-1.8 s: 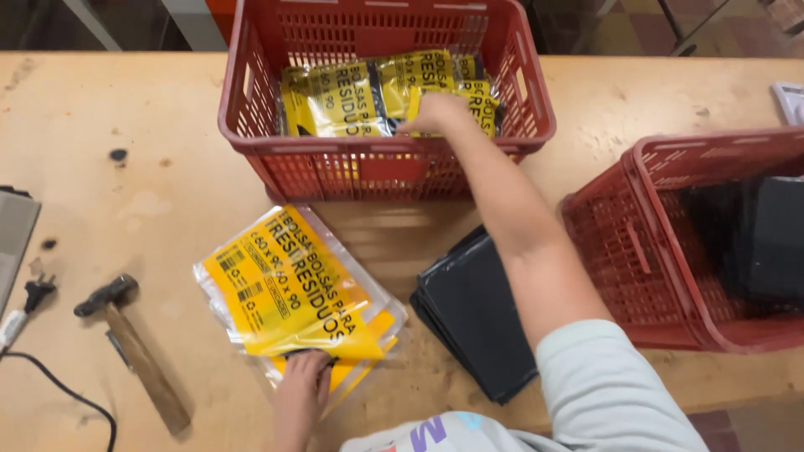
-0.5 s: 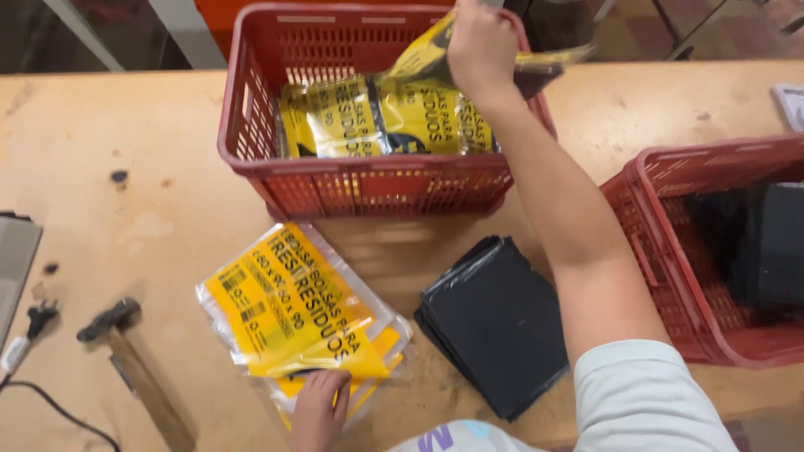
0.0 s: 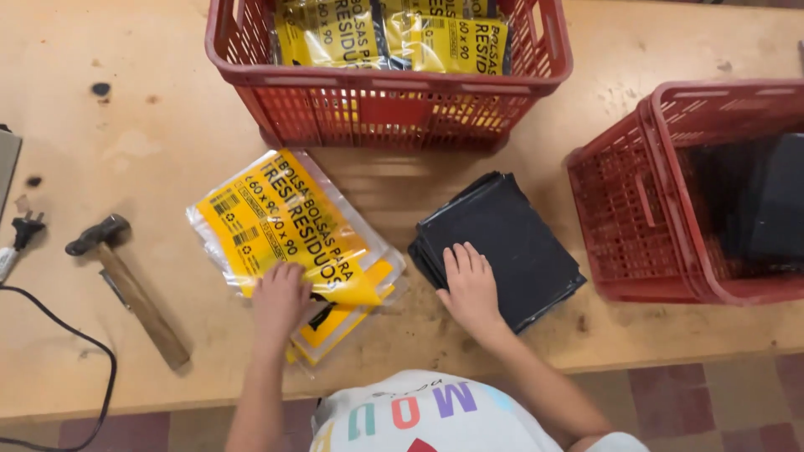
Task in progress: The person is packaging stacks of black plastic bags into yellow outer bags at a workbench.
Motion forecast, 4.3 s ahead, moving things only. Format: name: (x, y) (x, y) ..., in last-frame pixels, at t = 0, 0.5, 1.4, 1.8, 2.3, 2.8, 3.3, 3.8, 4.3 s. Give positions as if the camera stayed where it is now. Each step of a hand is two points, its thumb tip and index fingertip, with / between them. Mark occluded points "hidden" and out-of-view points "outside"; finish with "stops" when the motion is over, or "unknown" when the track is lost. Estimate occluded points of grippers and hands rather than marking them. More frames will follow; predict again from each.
yellow printed outer bag: (295, 245) (272, 223) (271, 238) (271, 238) (273, 231) (257, 240) stops
folded black plastic bags: (500, 251) (514, 265) (381, 336) (382, 347) (374, 343) (391, 317) (356, 334) (355, 327) (364, 327)
left hand: (310, 286)/(304, 269) (332, 223)/(325, 226) (390, 351)/(394, 353) (343, 304)/(339, 307) (245, 237)/(245, 244) (281, 275)/(267, 259) (294, 264)/(298, 265) (294, 267)/(299, 267) (315, 265)/(296, 263)
right hand: (443, 290)/(447, 252) (450, 282)/(452, 280) (433, 276)/(416, 270) (409, 321)/(408, 315) (406, 327)/(405, 329) (433, 289)/(425, 276) (405, 293)/(400, 279) (402, 291)/(397, 275) (410, 296)/(405, 286)

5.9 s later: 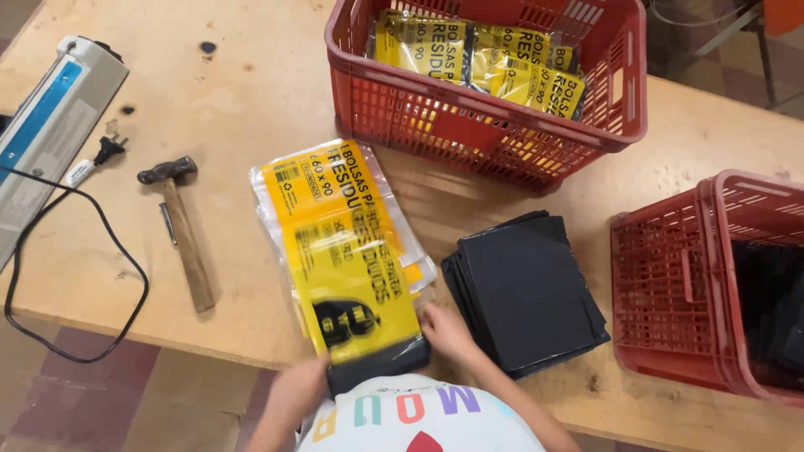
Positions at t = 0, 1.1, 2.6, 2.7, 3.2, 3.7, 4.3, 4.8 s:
yellow printed outer bag: (352, 286) (573, 51) (517, 91) stops
yellow printed outer bag: (320, 195) (320, 195) (335, 224) (332, 219) (333, 214) (335, 212) (325, 217) (325, 225)
folded black plastic bags: (530, 293) (530, 293) (431, 319) (443, 312) (424, 321) (387, 317) (359, 312) (362, 322)
left hand: (321, 378)/(330, 360) (363, 356)/(365, 349) (355, 270)/(360, 265) (344, 291)/(345, 278) (347, 261)/(344, 262) (349, 260)/(342, 247) (294, 290)/(288, 276) (302, 314)/(301, 305)
right hand: (425, 324)/(426, 325) (572, 47)/(577, 24) (465, 304)/(460, 296) (484, 307)/(477, 295) (463, 311)/(458, 305) (421, 302)/(419, 304) (398, 247)/(410, 249) (394, 257)/(389, 264)

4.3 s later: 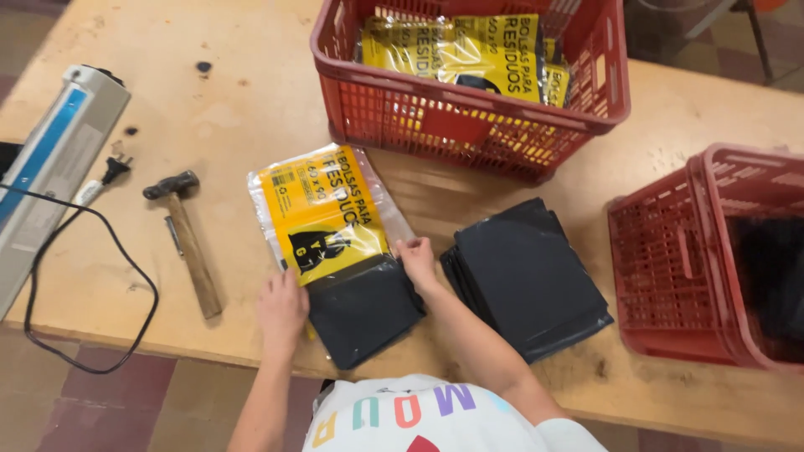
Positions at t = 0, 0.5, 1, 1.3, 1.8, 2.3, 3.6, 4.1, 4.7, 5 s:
yellow printed outer bag: (324, 216) (327, 223) (374, 281) (385, 221) (356, 244) hidden (414, 51) stops
folded black plastic bags: (362, 305) (362, 316) (380, 333) (361, 253) (360, 261) hidden hidden hidden hidden hidden
yellow printed outer bag: hidden hidden hidden (371, 309) (371, 309) (369, 281) (317, 223) (315, 218) stops
folded black plastic bags: (530, 279) (530, 279) (530, 279) (530, 279) (530, 279) (530, 279) (441, 307) (428, 297) (412, 306) (409, 293)
left hand: (298, 288)/(292, 274) (307, 311)/(306, 302) (341, 364)/(336, 363) (303, 254)/(300, 243) (332, 304)/(325, 291) (389, 315)/(383, 278) (415, 287)/(414, 263) (352, 269)/(351, 261) (343, 253)/(345, 257) (361, 259)/(342, 250)
right hand: (398, 241)/(410, 243) (394, 251)/(390, 258) (439, 322)/(438, 330) (455, 215)/(465, 227) (382, 220)/(371, 212) unknown

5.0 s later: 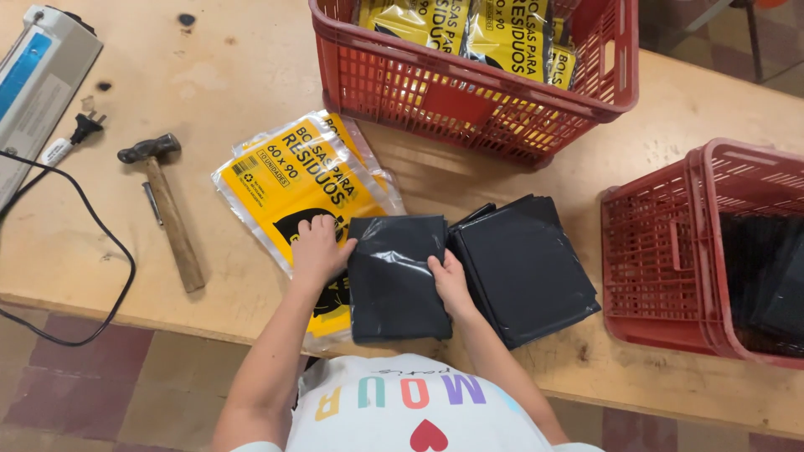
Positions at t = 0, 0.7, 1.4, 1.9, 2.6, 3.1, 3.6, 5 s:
yellow printed outer bag: (301, 195) (303, 193) (301, 191) (299, 191) (298, 186) (368, 270) (390, 209) (543, 64)
folded black plastic bags: (398, 277) (404, 286) (411, 284) (386, 275) (359, 281) (376, 305) (396, 227) hidden
yellow printed outer bag: hidden hidden hidden hidden hidden hidden (381, 291) (332, 211)
left hand: (350, 240)/(330, 230) (347, 234)/(335, 238) (343, 235)/(337, 233) (337, 228)/(336, 221) (296, 264)/(291, 249) (334, 367)/(333, 356) (338, 267)/(348, 239) (365, 239)/(346, 203)
right hand: (432, 256)/(430, 245) (438, 263)/(436, 252) (438, 261)/(436, 244) (406, 251)/(401, 236) (375, 215)/(378, 220) (433, 327)/(440, 335) (409, 240)/(410, 239) (481, 279)/(490, 268)

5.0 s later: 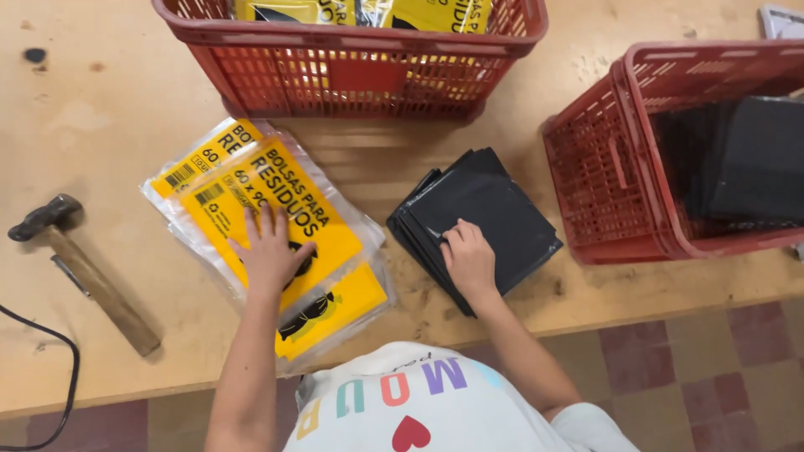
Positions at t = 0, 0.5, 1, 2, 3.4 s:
yellow printed outer bag: (270, 223) (253, 219) (249, 219) (247, 217) (246, 210)
folded black plastic bags: (480, 223) (480, 223) (455, 231) (391, 273) (378, 286)
left hand: (313, 243)/(282, 212) (304, 247)/(278, 220) (327, 247)/(332, 245) (296, 272)/(289, 268) (287, 255)/(289, 253)
right hand: (441, 248)/(446, 235) (447, 254)/(445, 235) (425, 272)/(415, 269) (425, 246)/(420, 241) (412, 259)/(407, 256)

